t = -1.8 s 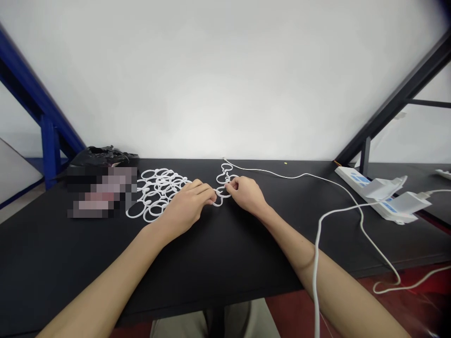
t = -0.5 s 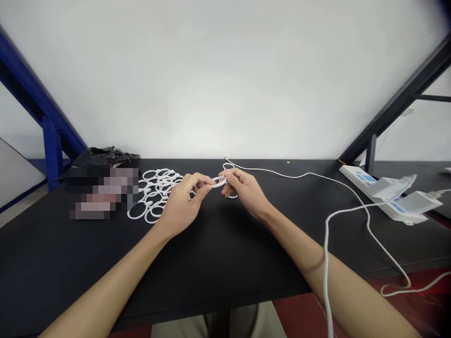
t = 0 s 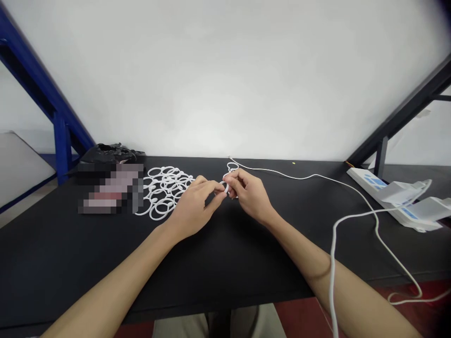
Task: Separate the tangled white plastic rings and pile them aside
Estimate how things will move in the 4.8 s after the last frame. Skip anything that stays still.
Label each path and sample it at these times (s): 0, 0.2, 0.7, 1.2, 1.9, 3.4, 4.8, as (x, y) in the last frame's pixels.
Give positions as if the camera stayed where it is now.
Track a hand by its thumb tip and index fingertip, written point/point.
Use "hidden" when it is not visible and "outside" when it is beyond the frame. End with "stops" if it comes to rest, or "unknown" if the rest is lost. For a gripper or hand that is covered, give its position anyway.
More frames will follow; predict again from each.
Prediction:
white plastic ring: (235, 192) (235, 191) (233, 191) (223, 191) (215, 193) hidden hidden
white plastic ring: (230, 178) (230, 178) (230, 178) (230, 178) (230, 178) (222, 177) (211, 187)
left hand: (224, 194)/(224, 194) (221, 189)/(220, 194) (163, 175)/(163, 179) (212, 188)/(211, 186) (216, 192)/(219, 187) (210, 188)/(212, 179) (213, 193)/(213, 178)
right hand: (226, 178)/(226, 184) (226, 177)/(223, 177) (235, 185)/(236, 185) (229, 185)/(228, 180) (220, 187)/(218, 190) (228, 183)/(224, 182) (225, 176)/(222, 181)

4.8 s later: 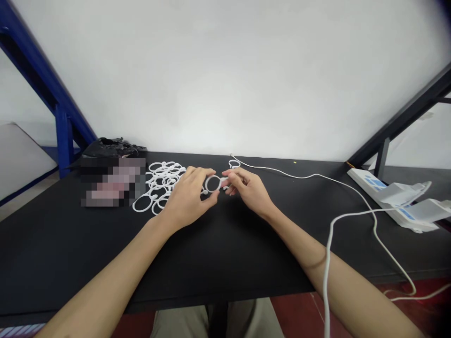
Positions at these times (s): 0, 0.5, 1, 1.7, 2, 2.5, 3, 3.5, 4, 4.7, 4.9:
white plastic ring: hidden (229, 184) (231, 182) (215, 196) (214, 195) (208, 183) hidden hidden hidden hidden hidden
white plastic ring: (234, 163) (234, 163) (234, 163) (234, 163) (234, 163) (234, 163) (234, 163) (235, 168) (209, 200) (180, 192) hidden
left hand: (215, 190)/(216, 175) (178, 181)/(170, 171) (184, 180)/(178, 170) (224, 200)/(218, 191) (227, 203)/(219, 191) (213, 187)/(207, 173) (159, 177)/(153, 166) (160, 175)/(161, 168) (215, 208)/(215, 190) (183, 199)/(186, 182) (155, 186)/(155, 173)
right hand: (228, 174)/(224, 178) (228, 189)/(230, 185) (230, 189)/(225, 176) (219, 188)/(224, 192) (220, 189)/(218, 188) (225, 181)/(223, 177) (236, 178)/(235, 176) (235, 174)/(236, 172) (218, 188)/(220, 201) (220, 192)/(217, 187) (229, 186)/(227, 183)

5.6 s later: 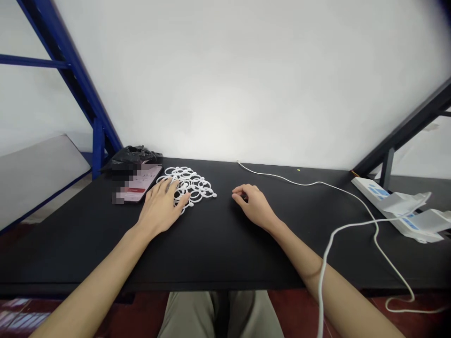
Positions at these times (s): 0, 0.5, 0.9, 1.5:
left hand: (186, 194)/(179, 182) (203, 183)/(193, 169) (207, 185)/(195, 168) (193, 183)/(197, 173)

